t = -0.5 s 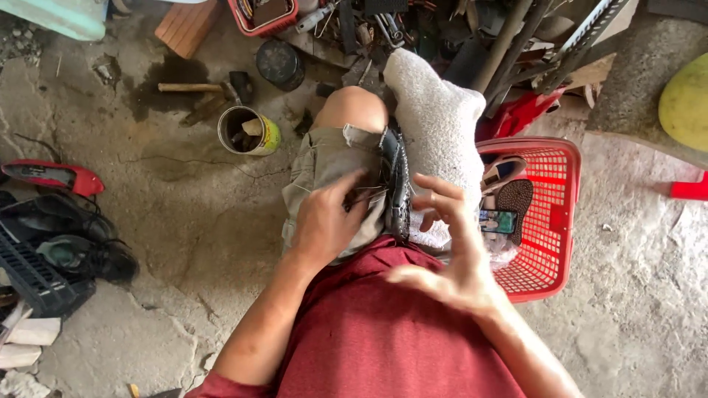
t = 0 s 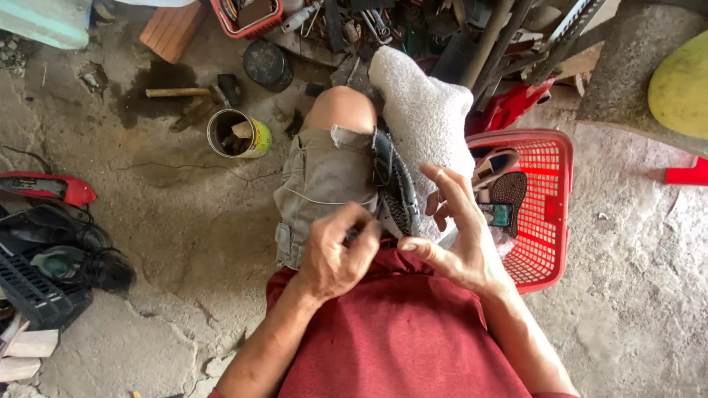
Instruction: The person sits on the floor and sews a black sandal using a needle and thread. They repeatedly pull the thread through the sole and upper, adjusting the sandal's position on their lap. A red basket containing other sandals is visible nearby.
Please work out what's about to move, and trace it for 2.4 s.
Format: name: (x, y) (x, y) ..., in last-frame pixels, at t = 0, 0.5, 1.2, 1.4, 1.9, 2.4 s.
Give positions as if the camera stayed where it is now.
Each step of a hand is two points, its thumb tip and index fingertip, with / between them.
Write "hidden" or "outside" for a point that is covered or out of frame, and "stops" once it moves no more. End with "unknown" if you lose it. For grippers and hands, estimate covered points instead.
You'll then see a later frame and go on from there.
black sandal: (396, 185) (411, 183) (432, 171) (432, 171) (419, 173) (411, 176)
needle with white thread: (345, 205) (376, 206) (378, 190) (377, 191) (383, 204) (269, 225)
left hand: (377, 227)/(374, 235) (373, 206)/(379, 197) (382, 210)/(409, 187) (380, 209)/(408, 183) (380, 193)/(397, 184) (153, 278)/(173, 270)
right hand: (402, 250)/(429, 162) (417, 216)/(427, 185) (453, 196)/(433, 195) (454, 195)/(433, 195) (441, 206)/(429, 207) (415, 225)/(429, 177)

